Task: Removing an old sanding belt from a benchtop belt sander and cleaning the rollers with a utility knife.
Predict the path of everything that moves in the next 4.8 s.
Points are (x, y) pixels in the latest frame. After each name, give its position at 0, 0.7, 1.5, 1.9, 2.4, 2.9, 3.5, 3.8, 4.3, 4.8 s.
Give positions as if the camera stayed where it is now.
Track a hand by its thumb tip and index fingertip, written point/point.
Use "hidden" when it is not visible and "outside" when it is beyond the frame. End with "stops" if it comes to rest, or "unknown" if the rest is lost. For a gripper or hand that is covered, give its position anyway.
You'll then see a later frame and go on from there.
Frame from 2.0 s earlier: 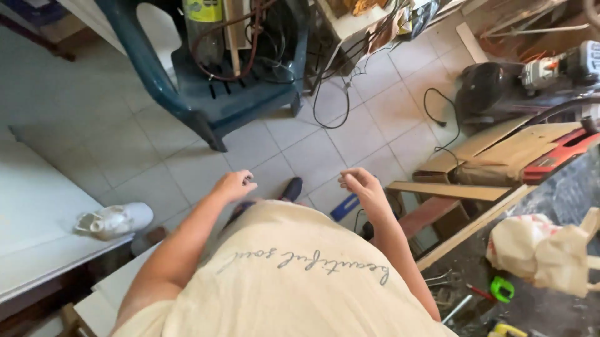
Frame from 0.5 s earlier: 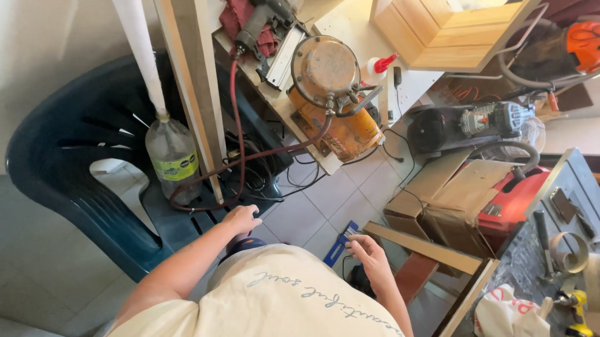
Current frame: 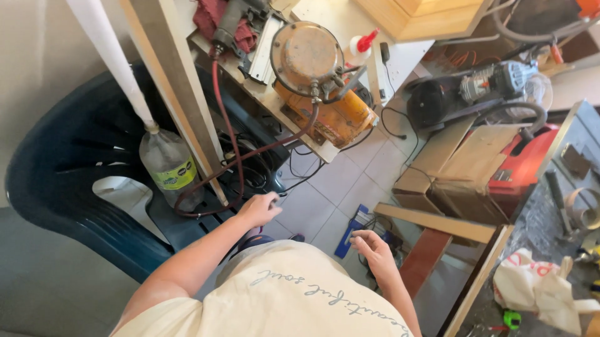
left hand: (279, 210)/(278, 201) outside outside outside outside outside outside outside outside outside
right hand: (357, 237)/(352, 236) (380, 298)/(378, 290) outside outside outside outside outside outside outside outside

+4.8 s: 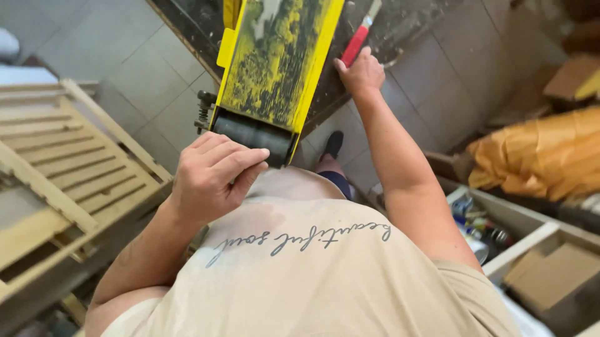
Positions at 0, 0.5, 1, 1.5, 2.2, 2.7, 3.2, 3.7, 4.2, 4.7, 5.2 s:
red utility knife: (359, 37) (382, 52) (257, 145) (241, 132) (252, 118) (253, 111) (249, 117) (225, 111) (222, 115) (223, 75) (238, 14)
left hand: (265, 162)/(266, 156) (415, 134)/(378, 71) (276, 157)/(246, 132) (238, 153)/(262, 101) (250, 141)/(276, 87) (247, 133)/(278, 79) (242, 140)/(273, 83) (220, 138)/(244, 76) (214, 149)/(239, 86) (216, 106)/(243, 45) (226, 63)/(244, 4)
right hand: (333, 60)/(359, 60) (377, 108)/(366, 96) (311, 144)/(280, 97) (336, 39)/outside (339, 9)/outside stops

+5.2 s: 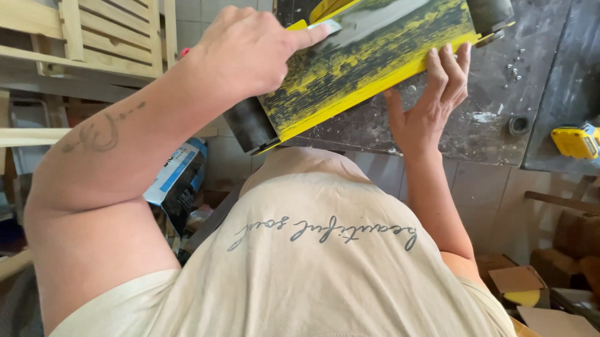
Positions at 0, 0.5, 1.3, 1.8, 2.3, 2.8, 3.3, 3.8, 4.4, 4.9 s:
red utility knife: (314, 27) (362, 2) (432, 22) (464, 22) outside (478, 22) (474, 37) outside (243, 103) (309, 78)
left hand: (274, 51)/(325, 23) (318, 28)/(365, 5) (361, 38)/(409, 26) (391, 41)/(441, 21) (396, 13)/outside (404, 45)/(448, 23) (390, 46)/(433, 38) outside (224, 110)/(283, 101) (281, 84)/(336, 78)
right hand: (387, 88)/(430, 52) (388, 90)/(427, 53) (384, 88)/(423, 54) (386, 84)/(424, 60) (383, 88)/(418, 62) (383, 90)/(420, 63) (394, 106)/(426, 77) (296, 175)/(275, 105) (357, 126)/(356, 144) (366, 152)/(363, 167)

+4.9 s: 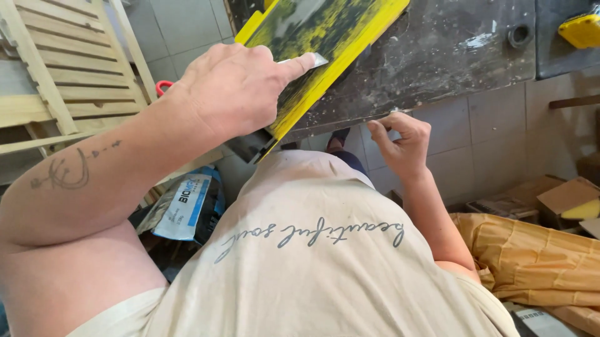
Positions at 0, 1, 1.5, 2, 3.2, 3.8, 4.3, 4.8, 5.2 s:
red utility knife: (286, 63) (298, 65) (329, 88) (476, 16) outside stops
left hand: (262, 81)/(315, 55) (287, 76)/(322, 34) (327, 100)/(325, 59) (439, 8)/outside (397, 18)/outside (394, 23)/outside (410, 9)/outside (398, 17)/outside (397, 25)/outside
right hand: (371, 119)/(372, 135) (386, 108)/(383, 78) (335, 149)/(317, 98) (467, 52)/(465, 51) outside outside outside outside outside

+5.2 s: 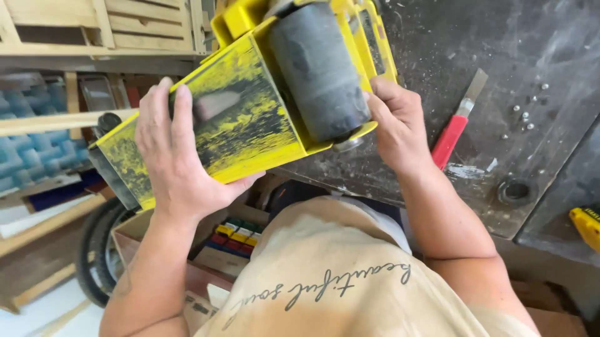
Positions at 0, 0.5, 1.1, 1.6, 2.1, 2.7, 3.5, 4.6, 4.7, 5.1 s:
left hand: (269, 166)/(185, 93) (269, 167)/(192, 92) (259, 168)/(184, 93) (246, 164)/(175, 93) (247, 163)/(181, 94) (259, 164)/(188, 91) (257, 175)/(180, 90) (260, 171)/(184, 101) (259, 171)/(184, 104) (259, 169)/(180, 105)
right hand: (364, 90)/(380, 119) (397, 105)/(385, 136) (377, 122)/(358, 133) (377, 127)/(361, 122) (373, 146)/(353, 131) (351, 152)/(367, 95) (337, 154)/(359, 106) (307, 165)/(338, 90) (314, 161)/(344, 90) (309, 175)/(338, 114)

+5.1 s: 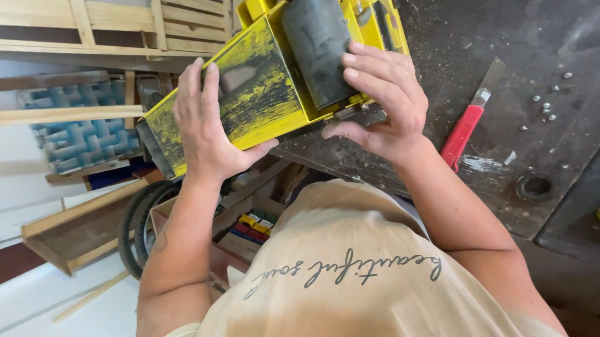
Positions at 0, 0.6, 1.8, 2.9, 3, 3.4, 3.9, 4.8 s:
left hand: (279, 138)/(213, 70) (280, 136)/(212, 71) (288, 135)/(217, 72) (305, 290)/(367, 270) (347, 252)/(375, 232) (296, 181)/(308, 166) (274, 180)/(283, 168) (269, 174)/(278, 161)
right hand: (320, 135)/(348, 73) (336, 118)/(364, 97) (364, 107)/(361, 141) (392, 225)/(346, 152) (420, 276)/(374, 171) (339, 126)/(356, 118) (358, 107)/(350, 116) (360, 110)/(364, 105)

